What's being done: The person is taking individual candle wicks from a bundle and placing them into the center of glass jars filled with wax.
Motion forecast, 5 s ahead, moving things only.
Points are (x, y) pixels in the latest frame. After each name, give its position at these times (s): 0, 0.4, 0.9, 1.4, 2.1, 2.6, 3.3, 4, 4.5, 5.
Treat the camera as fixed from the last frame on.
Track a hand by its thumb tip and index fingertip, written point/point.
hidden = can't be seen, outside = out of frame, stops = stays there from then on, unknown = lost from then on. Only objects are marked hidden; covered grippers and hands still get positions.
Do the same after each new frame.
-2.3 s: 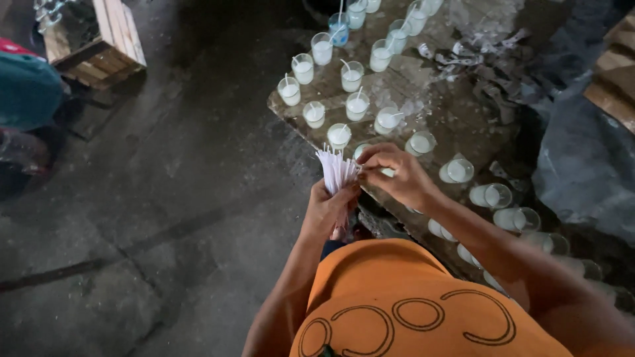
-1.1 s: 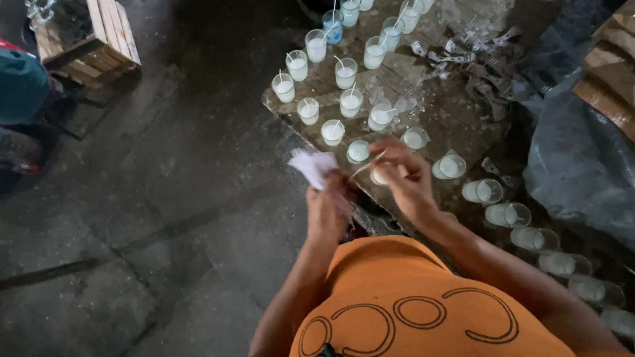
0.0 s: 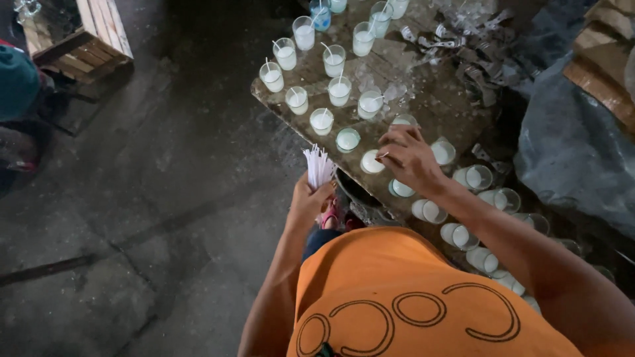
bundle of white wicks: (319, 173) (323, 176) (350, 160) (364, 153) (362, 151) (366, 153) (341, 159) (313, 181) (341, 162) (373, 150)
single white wick: hidden hidden (374, 160) (383, 162) (393, 152) (397, 155) (414, 140) (407, 123) stops
left hand: (333, 186)/(329, 183) (340, 187)/(335, 190) (373, 179)/(364, 180) (384, 167)/(369, 171) (384, 166)/(379, 171) (393, 165)/(385, 167) (372, 173)/(361, 174) (339, 189)/(331, 191) (373, 172)/(364, 172) (410, 163)/(398, 160)
right hand: (379, 153)/(377, 153) (377, 160)/(379, 158) (372, 170)/(371, 162) (385, 158)/(388, 153) (394, 154)/(395, 154) (388, 162)/(391, 164) (421, 148)/(417, 145) (407, 118)/(412, 122) (394, 149)/(399, 138) (404, 157)/(404, 150)

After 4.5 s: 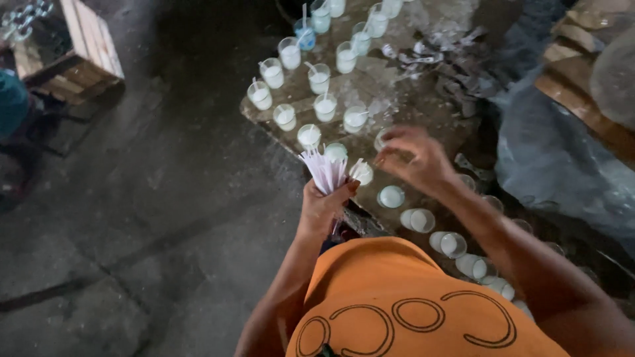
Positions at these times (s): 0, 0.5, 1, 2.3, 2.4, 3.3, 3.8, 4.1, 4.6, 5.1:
bundle of white wicks: (326, 176) (356, 164) (285, 165) (350, 165) (355, 165) (335, 187) (362, 197) (364, 215) (334, 238) (331, 245)
single white wick: hidden (388, 161) (433, 127) (409, 153) (415, 156) (433, 161) stops
single white wick: hidden hidden hidden hidden hidden hidden (401, 190) (409, 214) (413, 188) (393, 192)
left hand: (358, 184)/(350, 185) (393, 175)/(381, 173) (320, 167)/(315, 156) (384, 171)/(383, 178) (387, 174)/(383, 183) (363, 192)/(363, 198) (390, 209)/(387, 218) (387, 226)/(384, 233) (355, 249)/(350, 252) (353, 250)/(350, 250)
right hand: (377, 162)/(382, 151) (386, 169)/(386, 163) (453, 122)/(450, 124) (400, 159)/(401, 154) (404, 164)/(405, 159) (430, 159)/(434, 161) (406, 192)/(408, 181) (411, 210)/(409, 206) (404, 192)/(407, 194) (392, 192)/(394, 193)

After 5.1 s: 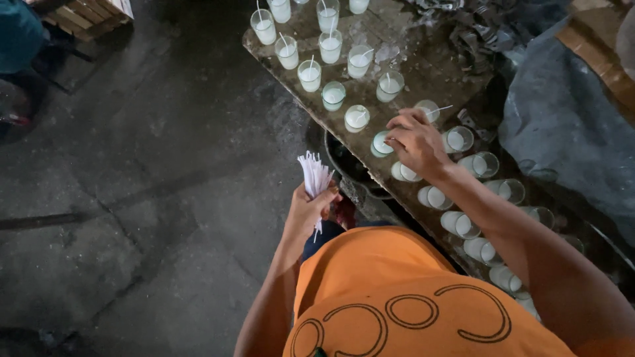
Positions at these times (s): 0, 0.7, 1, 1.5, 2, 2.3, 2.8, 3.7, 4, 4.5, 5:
bundle of white wicks: (316, 180) (325, 204) (312, 229) (312, 247) (325, 248) (424, 259) (430, 259) (342, 250) (351, 248) (390, 240) (409, 245)
single white wick: hidden (348, 200) (342, 229) (353, 247) (474, 253) (504, 261) (494, 246) (417, 168) (412, 166) (421, 186) (421, 186)
single white wick: hidden hidden hidden hidden hidden hidden hidden hidden hidden (417, 233) (430, 241)
left hand: (338, 188)/(335, 189) (346, 218)/(342, 224) (326, 244)/(325, 249) (342, 257)/(340, 262) (346, 241)/(348, 247) (457, 269)/(451, 287) (455, 275)/(453, 288) (362, 254)/(356, 259) (373, 254)/(368, 263) (413, 252)/(411, 263) (437, 258)/(433, 263)
right hand: (387, 138)/(389, 139) (342, 204)/(343, 198) (340, 239)/(343, 231) (341, 261)/(342, 258) (492, 258)/(493, 256) (513, 269)/(516, 271) (485, 266)/(482, 259) (417, 168)/(418, 169) (415, 168)/(414, 167) (423, 245)/(419, 239) (436, 250)/(434, 248)

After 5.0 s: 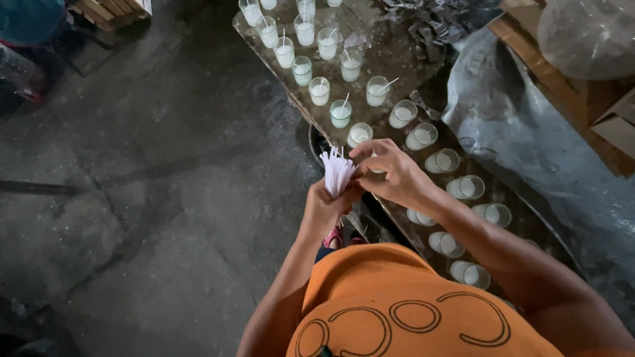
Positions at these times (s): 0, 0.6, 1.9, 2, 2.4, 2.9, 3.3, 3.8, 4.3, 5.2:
bundle of white wicks: (337, 176) (340, 178) (322, 192) (331, 193) (329, 193) (343, 181) (342, 179) (302, 176) (339, 179) (330, 190)
single white wick: (354, 172) (364, 178) (380, 164) (381, 163) (386, 161) stops
single white wick: hidden hidden (353, 192) (353, 190) (369, 177) (365, 173) (371, 182) (372, 183) (381, 176) (431, 136)
left hand: (361, 188)/(357, 193) (363, 189)/(354, 201) (347, 203)/(343, 215) (354, 202)/(348, 215) (349, 210)/(349, 211) (378, 192)/(367, 204) (377, 191)/(369, 199) (330, 174)/(330, 180) (365, 195)/(362, 198) (348, 203)/(347, 209)
right hand: (359, 180)/(358, 177) (370, 175)/(369, 172) (375, 171)/(371, 166) (365, 179)/(361, 174) (394, 160)/(395, 159) (373, 183)/(373, 179) (379, 179)/(374, 179) (399, 164)/(392, 161) (383, 183)/(378, 175) (439, 123)/(438, 125)

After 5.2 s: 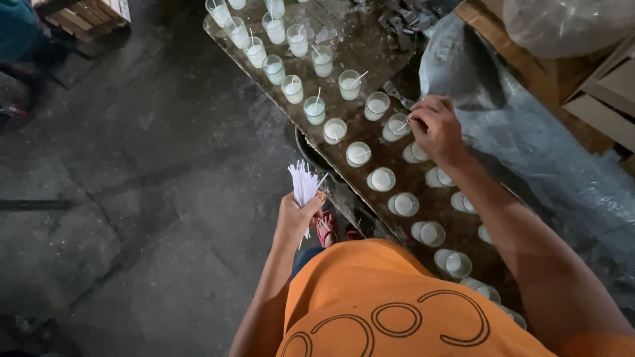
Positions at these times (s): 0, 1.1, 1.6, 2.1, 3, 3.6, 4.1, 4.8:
bundle of white wicks: (305, 187) (333, 181) (326, 188) (321, 189) (309, 195) (319, 193) (344, 183) (345, 204)
single white wick: hidden (355, 182) (361, 179) (357, 178) (440, 144) (425, 147) stops
single white wick: hidden hidden hidden hidden hidden hidden (381, 177) (372, 187)
left hand: (323, 199)/(323, 206) (355, 196)/(350, 207) (352, 200)/(349, 213) (343, 198)/(342, 208) (336, 204)/(334, 217) (345, 202)/(338, 209) (367, 199)/(366, 203) (367, 206)/(366, 212)
right hand: (409, 112)/(408, 114) (365, 178)/(362, 170) (356, 188)/(349, 168) (365, 188)/(361, 183) (444, 141)/(444, 141) (427, 144)/(429, 147) (386, 194)/(382, 178) (374, 200)/(366, 200)

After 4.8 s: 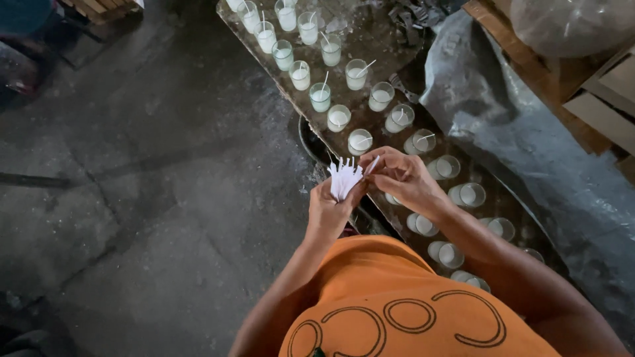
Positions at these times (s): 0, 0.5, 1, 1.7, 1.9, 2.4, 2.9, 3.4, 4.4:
bundle of white wicks: (343, 181) (349, 189) (331, 178) (315, 174) (298, 173) (272, 173) (300, 169) (324, 178) (324, 188)
single white wick: (371, 166) (370, 166) (366, 166) (347, 161) (342, 160) (349, 156) (351, 158) (394, 146) (386, 165)
left hand: (365, 184)/(363, 191) (357, 190)/(356, 185) (352, 179)/(350, 193) (338, 172)/(347, 181) (323, 166)/(335, 169) (299, 162)/(311, 164) (331, 174)/(329, 187) (341, 191)/(341, 195) (343, 201)/(341, 205)
right hand: (372, 178)/(365, 177) (364, 181)/(362, 180) (356, 179)/(357, 176) (345, 176)/(345, 169) (355, 165)/(354, 164) (356, 156)/(356, 157) (347, 160)/(348, 160) (386, 166)/(383, 160) (385, 167)/(387, 155)

